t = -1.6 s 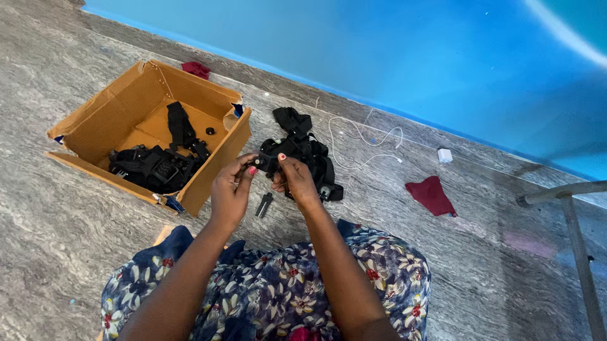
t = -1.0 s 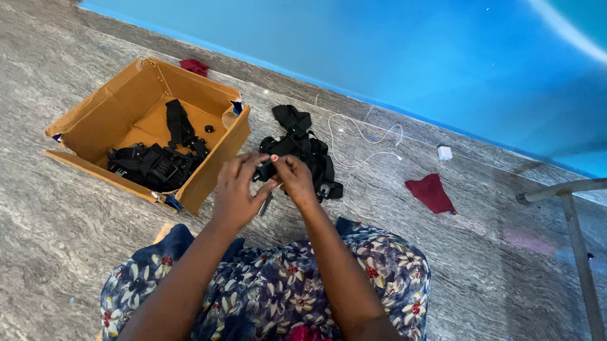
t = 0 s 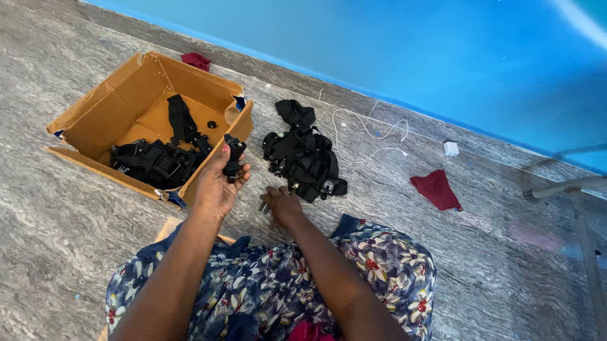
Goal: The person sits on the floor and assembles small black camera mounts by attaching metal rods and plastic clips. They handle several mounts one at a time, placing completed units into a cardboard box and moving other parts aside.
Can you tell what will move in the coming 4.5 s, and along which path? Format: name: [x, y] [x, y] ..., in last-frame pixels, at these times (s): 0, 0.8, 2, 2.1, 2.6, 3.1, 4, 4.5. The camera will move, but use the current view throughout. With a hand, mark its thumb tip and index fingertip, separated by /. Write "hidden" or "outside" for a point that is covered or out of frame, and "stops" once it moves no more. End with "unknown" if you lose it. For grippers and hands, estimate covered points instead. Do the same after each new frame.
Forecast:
black phone clamp mount body: [232, 158] [231, 158] [239, 162] [240, 162] [243, 162] [244, 161] [239, 162] [244, 163]
black clamp jaw with metal rods: [266, 205] [275, 153] [272, 155] stops
left hand: [223, 148]/[237, 151] [227, 147]/[238, 145] [259, 170]/[253, 149] [260, 171]/[253, 149] [260, 171]/[253, 149] [259, 170]/[250, 150] [258, 169]/[248, 152] [261, 171]/[252, 154]
right hand: [278, 218]/[263, 197] [279, 160]/[279, 144] [281, 167]/[277, 145] [282, 168]/[277, 144] [281, 166]/[276, 143] [283, 168]/[275, 146] [292, 157]/[289, 146] [293, 144]/[292, 157]

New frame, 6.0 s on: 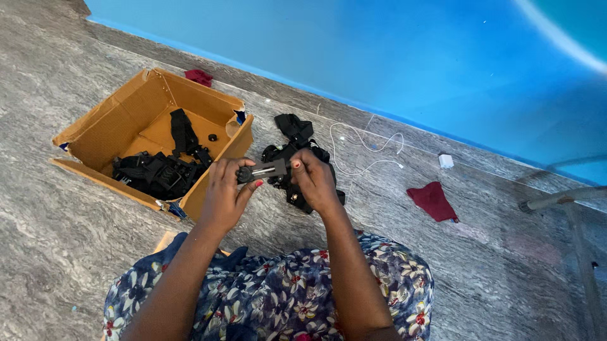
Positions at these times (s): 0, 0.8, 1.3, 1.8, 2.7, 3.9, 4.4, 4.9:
right hand: [292, 159]/[292, 165] [289, 161]/[293, 165] [292, 162]/[292, 171] [292, 164]/[293, 177] [291, 161]/[287, 171] [289, 159]/[292, 172] [293, 157]/[291, 168] [289, 165]/[291, 162]

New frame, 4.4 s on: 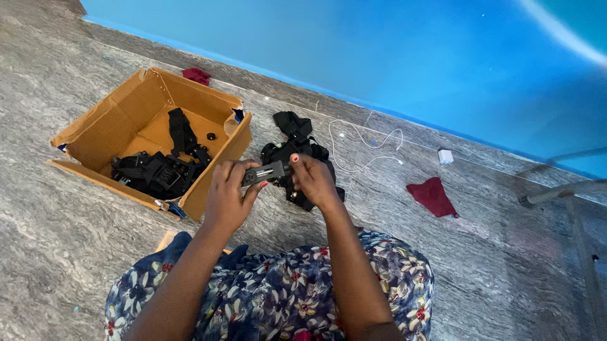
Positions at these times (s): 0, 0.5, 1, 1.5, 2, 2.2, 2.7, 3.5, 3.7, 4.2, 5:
black phone clamp mount body: [251, 176] [249, 177] [250, 176] [251, 176] [254, 177] [251, 176] [252, 179] [251, 180] [256, 182] [260, 185] [255, 180]
black clamp jaw with metal rods: [272, 170] [270, 170] [270, 170] [271, 171] [273, 172] [270, 171] [271, 174] [268, 175] [273, 178] [275, 183] [271, 176]
left hand: [263, 186]/[254, 168] [260, 184]/[252, 166] [259, 184]/[253, 166] [264, 185]/[256, 167] [266, 187]/[258, 169] [262, 185]/[253, 166] [265, 187]/[255, 169] [265, 188]/[256, 170] [269, 192]/[261, 173] [272, 196]/[266, 176] [269, 189]/[259, 171]
right hand: [290, 156]/[289, 168] [287, 165]/[289, 161] [283, 167]/[286, 166] [284, 162]/[287, 176] [288, 155]/[291, 181] [282, 167]/[286, 168] [284, 166]/[286, 173] [282, 168]/[285, 174] [286, 162]/[289, 185] [281, 167]/[290, 177] [283, 168]/[288, 185]

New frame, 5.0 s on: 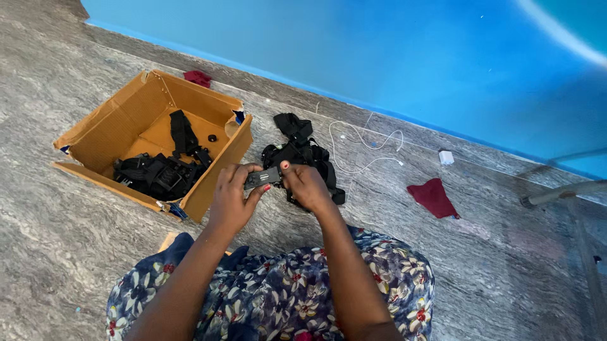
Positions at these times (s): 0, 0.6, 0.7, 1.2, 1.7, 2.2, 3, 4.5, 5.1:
right hand: [282, 167]/[287, 184] [280, 168]/[284, 171] [277, 170]/[281, 171] [279, 173]/[280, 171] [277, 165]/[280, 178] [282, 163]/[285, 181] [293, 157]/[281, 167] [291, 161]/[279, 163] [288, 161]/[278, 165]

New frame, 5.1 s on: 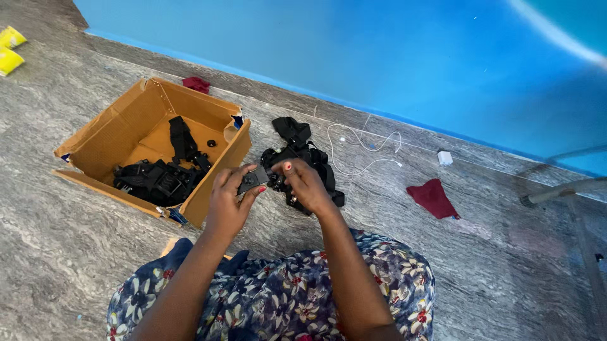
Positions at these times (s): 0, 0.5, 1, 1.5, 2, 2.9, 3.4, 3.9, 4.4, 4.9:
black phone clamp mount body: [250, 179] [249, 180] [250, 185] [256, 186] [257, 186] [207, 164] hidden hidden hidden hidden
left hand: [263, 189]/[253, 166] [264, 189]/[251, 165] [266, 190]/[259, 176] [264, 196]/[258, 176] [264, 195]/[258, 177] [223, 175]/[216, 154] [242, 192]/[244, 173] [244, 192]/[243, 173] [244, 213]/[244, 200] [260, 197]/[256, 180]
right hand: [286, 164]/[276, 168] [282, 168]/[274, 170] [273, 174]/[279, 176] [277, 169]/[281, 181] [275, 171]/[274, 185] [302, 198]/[301, 195] [275, 202]/[275, 182] [296, 192]/[282, 182] [294, 206]/[292, 197] [270, 185]/[267, 183]

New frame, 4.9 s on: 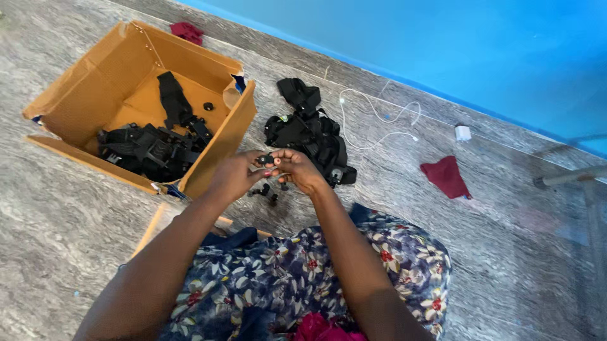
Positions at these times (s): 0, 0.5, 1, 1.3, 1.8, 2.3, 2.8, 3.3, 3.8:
small black plastic clip: [266, 160] [198, 134] hidden hidden hidden hidden hidden hidden hidden
small black plastic clip: [285, 187] [279, 184] [269, 160] [259, 159] [195, 130] hidden hidden hidden hidden
small black plastic clip: [273, 199] [273, 199] [273, 199] [273, 199] [273, 199] [273, 199] [266, 165] hidden hidden
small black plastic clip: [263, 176] [263, 176] [263, 176] [263, 176] [263, 176] [263, 176] [261, 168] [259, 161] hidden
left hand: [267, 174]/[262, 155] [213, 136]/[204, 122] [238, 153]/[237, 133] [261, 168]/[263, 151] [209, 139]/[203, 116] [248, 161]/[251, 147] [252, 174]/[256, 157] [249, 162]/[249, 154] [238, 156]/[239, 145]
right hand: [276, 160]/[272, 157] [279, 189]/[277, 178] [274, 168]/[271, 157] [267, 163]/[264, 157] [266, 195]/[268, 181] [275, 171]/[275, 166] [266, 169]/[260, 165] [262, 166]/[261, 171] [262, 189]/[258, 176]

